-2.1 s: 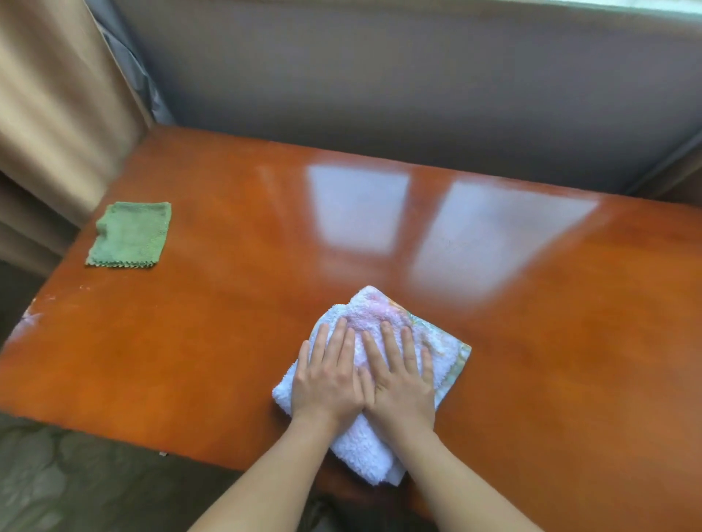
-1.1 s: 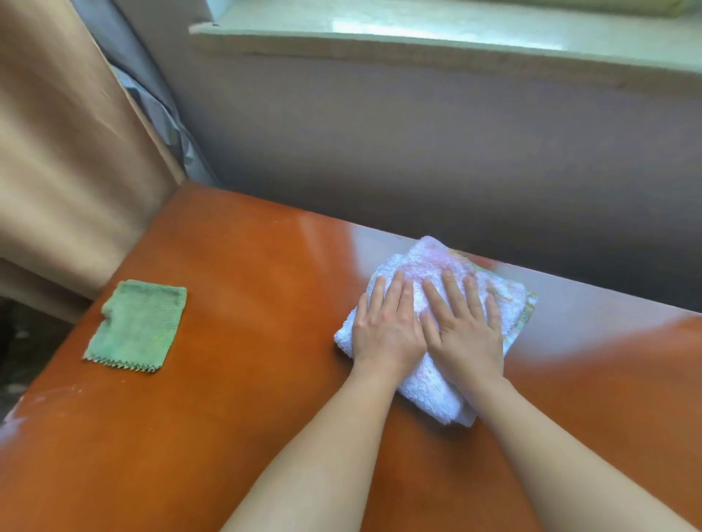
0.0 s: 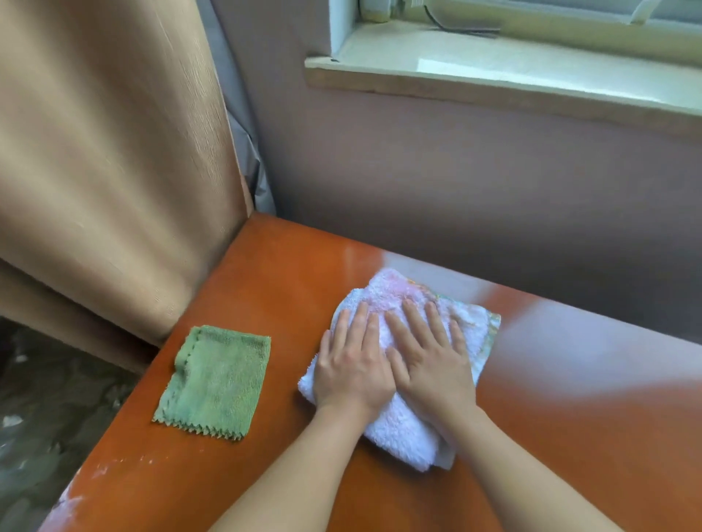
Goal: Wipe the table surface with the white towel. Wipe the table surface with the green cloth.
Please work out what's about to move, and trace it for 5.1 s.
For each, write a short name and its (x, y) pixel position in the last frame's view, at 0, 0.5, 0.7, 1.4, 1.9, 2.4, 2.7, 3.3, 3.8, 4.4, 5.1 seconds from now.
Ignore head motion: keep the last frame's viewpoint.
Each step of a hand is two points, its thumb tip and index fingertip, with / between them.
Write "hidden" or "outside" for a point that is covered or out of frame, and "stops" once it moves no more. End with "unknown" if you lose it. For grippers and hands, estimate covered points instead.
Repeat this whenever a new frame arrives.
folded white towel: (401, 362) (392, 292) (385, 292) (281, 265) (272, 264) stops
small green cloth: (215, 382) (215, 382) (215, 382) (215, 382) (228, 362) (220, 412) (196, 375) (80, 523) outside outside (146, 498)
left hand: (382, 351)/(374, 322) (374, 275)/(364, 250) (367, 275)/(360, 248) (243, 256)/(239, 234) (195, 352)/(210, 325) (16, 528)/(51, 516) outside/(53, 519) outside/(50, 527) outside/(5, 495) (7, 505)/(49, 509) (44, 462)/(74, 474)
right hand: (394, 349)/(391, 313) (391, 273)/(411, 243) (387, 276)/(420, 250) (268, 267)/(290, 232) (230, 404)/(223, 380) (211, 430)/(217, 413) (168, 391)/(179, 346) outside/(56, 494) outside outside outside/(115, 472)

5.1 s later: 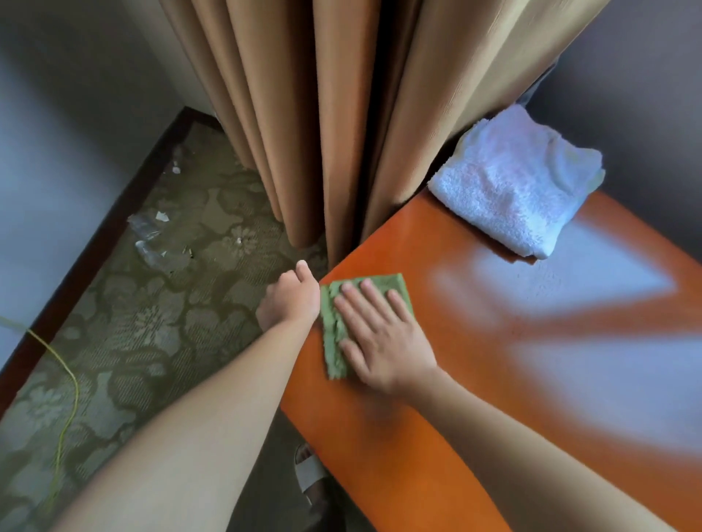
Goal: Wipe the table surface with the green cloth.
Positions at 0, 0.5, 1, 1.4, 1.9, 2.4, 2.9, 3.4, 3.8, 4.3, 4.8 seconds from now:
small green cloth: (366, 324) (352, 346) (331, 398) (386, 425) (499, 491) (525, 380) (549, 330) (582, 311) (596, 276) (577, 286) (582, 305)
left hand: (297, 260)/(295, 279) (301, 256)/(300, 276) (318, 298)/(306, 280) (363, 338)/(356, 297) (369, 351)/(373, 314) (396, 349)/(403, 326) (450, 327)/(460, 310) (512, 309)/(517, 297) (560, 319)/(558, 298) (559, 301)/(549, 274) (554, 301)/(549, 275)
right hand: (346, 336)/(344, 294) (329, 359)/(332, 316) (291, 425)/(312, 377) (349, 431)/(389, 396) (476, 487)/(520, 467) (500, 380)/(533, 354) (527, 330)/(550, 300) (565, 314)/(583, 284) (583, 274)/(595, 243) (565, 294)/(566, 263) (564, 308)/(586, 277)

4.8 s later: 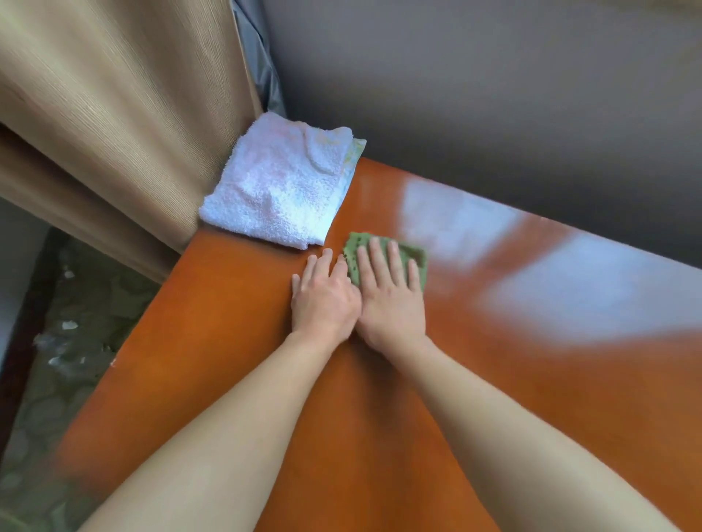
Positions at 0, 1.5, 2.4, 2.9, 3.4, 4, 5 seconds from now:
small green cloth: (384, 269) (547, 261) (665, 289) (625, 282) (636, 283) outside outside
left hand: (344, 279)/(341, 255) (449, 263)/(458, 240) (506, 265)/(512, 247) (504, 261)/(507, 252) (564, 274)/(576, 261) (581, 285)/(591, 273) outside/(697, 308)
right hand: (356, 282)/(370, 244) (518, 258)/(545, 229) (640, 277)/(668, 254) (597, 272)/(620, 244) (608, 276)/(630, 245) (676, 296)/(699, 267) outside

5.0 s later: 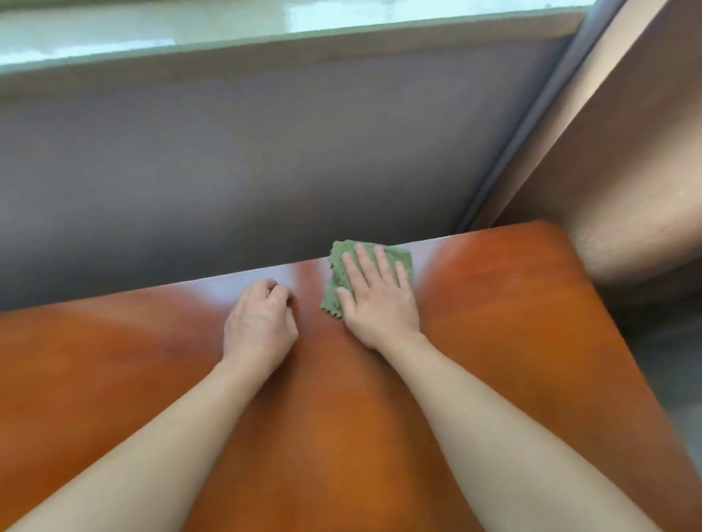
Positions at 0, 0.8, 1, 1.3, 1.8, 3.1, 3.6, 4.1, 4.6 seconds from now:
small green cloth: (366, 281) (534, 286) (528, 317) (542, 248) (560, 319) outside outside outside outside
left hand: (284, 305)/(285, 298) (456, 283)/(447, 277) (482, 289)/(475, 283) (484, 289)/(474, 288) (499, 309)/(489, 306) (667, 528)/(651, 485) outside outside outside
right hand: (342, 288)/(348, 250) (512, 286)/(523, 258) (506, 321)/(510, 287) (518, 247)/(529, 220) (533, 321)/(542, 286) outside outside outside outside

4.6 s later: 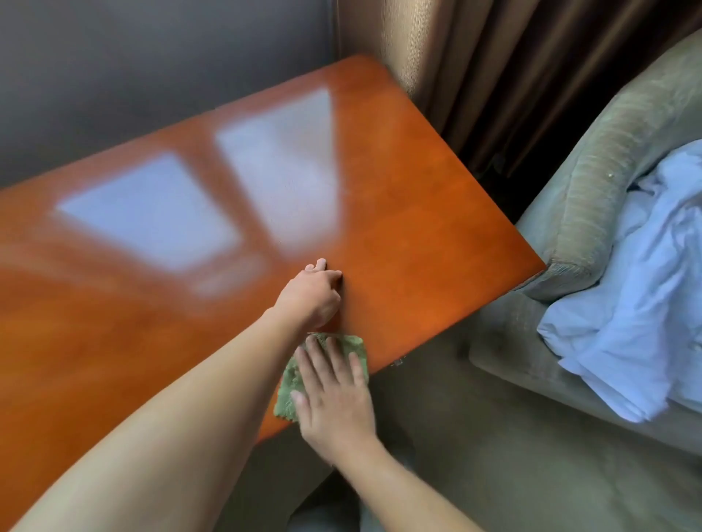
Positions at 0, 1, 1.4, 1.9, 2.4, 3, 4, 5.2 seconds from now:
small green cloth: (322, 377) (311, 353) (177, 464) (94, 490) (201, 302) (221, 227) (280, 151) (152, 254)
left hand: (327, 283)/(341, 276) (131, 420)/(134, 395) (64, 480)/(66, 448) (10, 525)/outside (132, 400)/(125, 380) (186, 310)/(188, 293) (208, 233)/(215, 225) (83, 362)/(88, 350)
right hand: (298, 390)/(307, 348) (286, 371)/(302, 328) (155, 501)/(148, 453) outside/(55, 487) (178, 321)/(183, 284) (203, 242)/(203, 213) (262, 160)/(265, 135) (138, 277)/(127, 252)

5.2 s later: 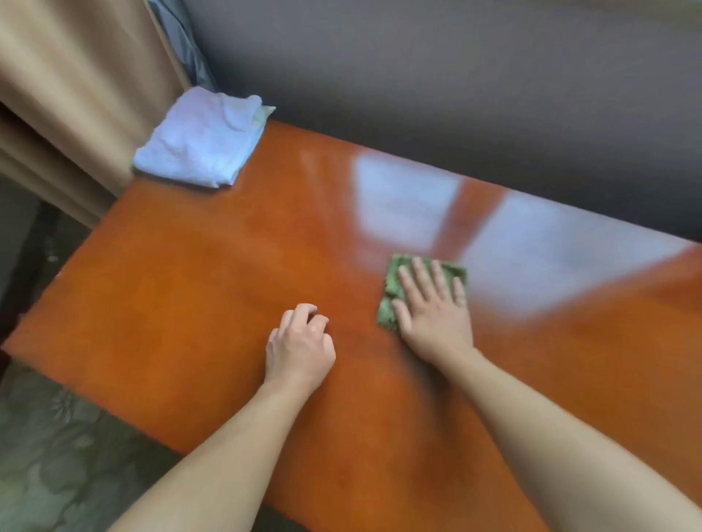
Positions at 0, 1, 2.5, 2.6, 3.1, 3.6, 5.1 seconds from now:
small green cloth: (422, 294) (293, 304) (224, 265) (192, 282) (160, 273) (39, 320) (363, 354)
left hand: (318, 336)/(324, 326) (244, 353)/(238, 316) (179, 355)/(162, 305) (178, 357)/(163, 307) (116, 382)/(116, 353) (101, 376)/(112, 358) (292, 344)/(302, 311)
right hand: (398, 303)/(405, 271) (266, 324)/(275, 289) (197, 277)/(210, 244) (165, 295)/(175, 263) (134, 287)/(140, 255) (14, 341)/(5, 317) (336, 357)/(362, 324)

